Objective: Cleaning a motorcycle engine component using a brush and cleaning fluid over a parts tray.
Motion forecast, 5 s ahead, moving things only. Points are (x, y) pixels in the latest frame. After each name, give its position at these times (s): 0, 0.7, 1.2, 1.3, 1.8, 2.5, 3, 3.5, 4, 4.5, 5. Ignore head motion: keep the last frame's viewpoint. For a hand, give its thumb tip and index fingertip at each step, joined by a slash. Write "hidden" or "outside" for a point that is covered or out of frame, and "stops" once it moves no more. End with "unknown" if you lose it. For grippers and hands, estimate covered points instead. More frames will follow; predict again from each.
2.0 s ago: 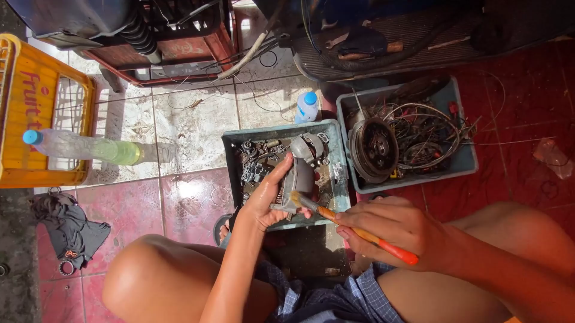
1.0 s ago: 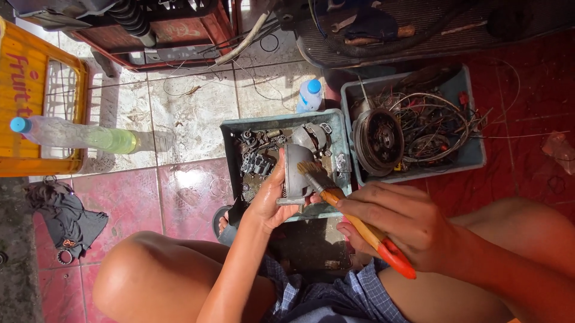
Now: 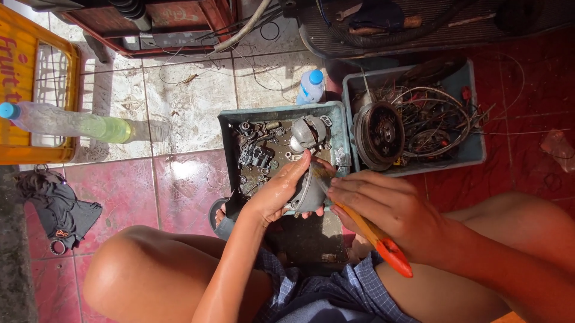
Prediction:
orange-handled paintbrush: (359, 220) (366, 215) (353, 255) (368, 217) (355, 260) (362, 225) (350, 237) (363, 231) (368, 220) (359, 215) (373, 184)
domed grey metal engine cover: (310, 188) (313, 183) (318, 183) (317, 184) (315, 185) (312, 182) (311, 176) (298, 171) (296, 168) (294, 165) (287, 165)
left hand: (307, 154)/(310, 153) (310, 146)/(334, 176) (315, 150)/(331, 180) (315, 151)/(318, 184) (313, 152)/(321, 183) (311, 145)/(319, 187) (300, 141)/(326, 165) (280, 139)/(312, 151) (274, 138)/(305, 145) (271, 137)/(302, 142) (262, 139)/(296, 138)
right hand: (335, 216)/(329, 194) (332, 201)/(336, 192) (322, 237)/(318, 225) (341, 204)/(337, 191) (323, 240)/(320, 231) (334, 212)/(330, 199) (321, 228)/(314, 220) (328, 215)/(327, 205) (336, 203)/(337, 195) (337, 193)/(335, 182) (336, 181)/(336, 180)

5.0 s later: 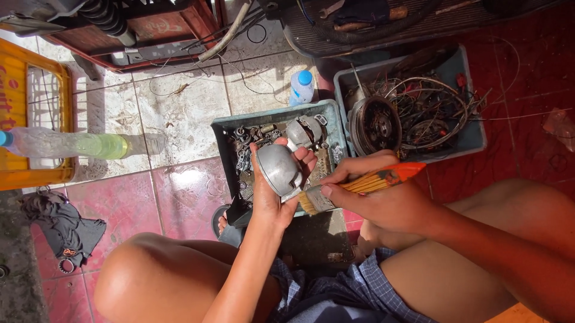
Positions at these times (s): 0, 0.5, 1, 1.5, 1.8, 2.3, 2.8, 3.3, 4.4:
orange-handled paintbrush: (361, 186) (352, 199) (342, 246) (347, 228) (350, 224) (373, 198) (374, 231) (379, 225) (383, 230)
domed grey metal engine cover: (279, 170) (277, 170) (286, 165) (287, 167) (287, 168) (309, 183) (314, 195) (301, 196) (292, 186)
left hand: (251, 145)/(285, 141) (246, 146)/(281, 142) (252, 143)/(291, 142) (261, 149)/(301, 148) (265, 147)/(302, 146) (292, 145)/(327, 169) (307, 156)/(338, 183) (291, 158)/(330, 208) (296, 161)/(323, 185)
right hand: (324, 185)/(324, 185) (318, 193)/(315, 200) (318, 228)/(308, 223) (327, 210)/(315, 206) (321, 205)/(308, 201) (340, 194)/(329, 179) (333, 232)/(329, 217) (335, 219)/(334, 209) (335, 212)/(334, 198)

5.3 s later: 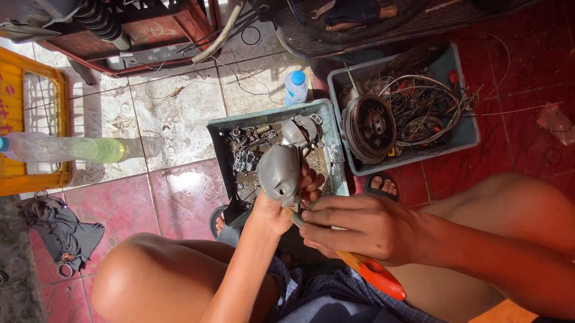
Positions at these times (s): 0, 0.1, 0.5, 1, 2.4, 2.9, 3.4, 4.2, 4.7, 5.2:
orange-handled paintbrush: (346, 256) (343, 261) (348, 245) (337, 253) (371, 153) (370, 161) (361, 188) (348, 196) (354, 201) (360, 200)
domed grey metal engine cover: (279, 173) (277, 172) (268, 173) (269, 171) (284, 178) (290, 174) (278, 169) (290, 178) stops
left hand: (308, 176)/(302, 178) (301, 170)/(300, 174) (287, 178)/(287, 175) (287, 173)/(287, 169) (273, 152)/(298, 158) (280, 143)/(297, 146) (262, 139)/(294, 141) (279, 154)/(307, 162) (280, 157)/(305, 162) (278, 155)/(300, 157)
right hand: (309, 242)/(305, 231) (309, 243)/(307, 232) (317, 227)/(309, 221) (311, 231)/(301, 231) (332, 151)/(329, 143) (330, 159)/(328, 152) (322, 185)/(320, 173) (314, 195)/(311, 193) (317, 191)/(312, 182) (322, 191)/(317, 176)

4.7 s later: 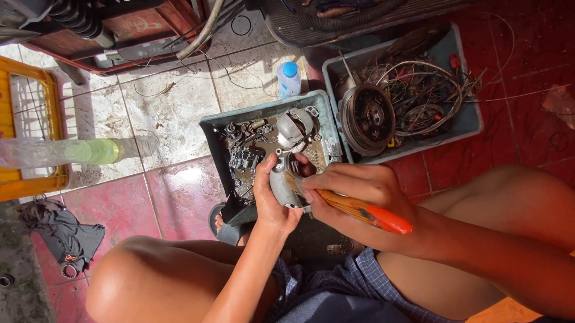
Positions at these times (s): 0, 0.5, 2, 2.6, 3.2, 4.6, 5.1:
orange-handled paintbrush: (347, 205) (353, 203) (347, 209) (352, 204) (354, 214) (382, 187) (364, 211)
domed grey metal engine cover: (285, 182) (284, 180) (286, 183) (281, 183) (278, 184) (302, 193) (304, 197)
left hand: (273, 156)/(299, 161) (271, 154)/(294, 156) (277, 155)/(301, 162) (267, 154)/(290, 158) (264, 156)/(289, 160) (276, 156)/(317, 184) (278, 152)/(317, 186)
right hand: (308, 195)/(302, 186) (313, 195)/(308, 180) (311, 212)/(312, 212) (313, 195)/(311, 189) (312, 212)/(304, 203) (323, 188)/(319, 178) (315, 205)/(312, 197)

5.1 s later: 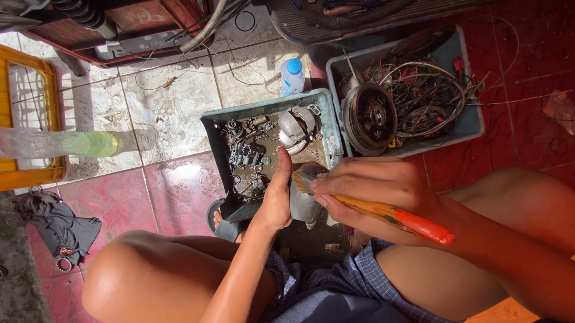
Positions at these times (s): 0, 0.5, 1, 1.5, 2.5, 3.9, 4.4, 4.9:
orange-handled paintbrush: (370, 208) (384, 181) (382, 148) (383, 152) (340, 137) (354, 182) (356, 174) (352, 189)
domed grey metal engine cover: (306, 194) (311, 197) (311, 199) (313, 182) (306, 142) (298, 161) stops
left hand: (281, 148)/(320, 183) (286, 162)/(328, 189) (325, 231)/(319, 184) (346, 188)/(318, 171) (263, 139)/(278, 124) (278, 138)/(301, 138) (276, 135)/(304, 135) (278, 136)/(307, 138)
right hand: (320, 201)/(317, 193) (331, 180)/(325, 178) (340, 161)/(336, 161) (337, 157)/(336, 162) (311, 141)/(326, 153) (320, 173)/(313, 158) (316, 171)/(308, 167) (315, 184)/(310, 181)

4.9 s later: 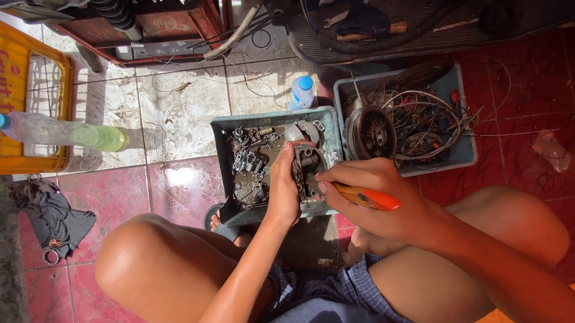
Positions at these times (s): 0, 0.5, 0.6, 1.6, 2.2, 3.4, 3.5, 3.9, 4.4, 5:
orange-handled paintbrush: (356, 195) (353, 195) (348, 195) (343, 202) (355, 199) (370, 205) (374, 205) (368, 217) (374, 219) (366, 221)
domed grey metal engine cover: (307, 170) (304, 170) (311, 172) (307, 169) (301, 163) (288, 166) (289, 165) (289, 169) (290, 173) (294, 170)
left hand: (288, 143)/(314, 148) (285, 142)/(313, 145) (293, 143)/(320, 149) (285, 145)/(311, 145) (292, 144)/(295, 138) (282, 150)/(282, 144) (283, 150)/(282, 143) (285, 151)/(286, 154) (285, 155)/(287, 157) (293, 154)/(289, 159)
right hand: (322, 187)/(317, 185) (320, 188)/(311, 175) (321, 187)/(314, 175) (315, 198)/(317, 206) (328, 194)/(318, 180) (335, 189)/(331, 183) (336, 187)/(332, 180) (330, 206)/(325, 194) (332, 210)/(325, 201) (339, 216)/(324, 197)

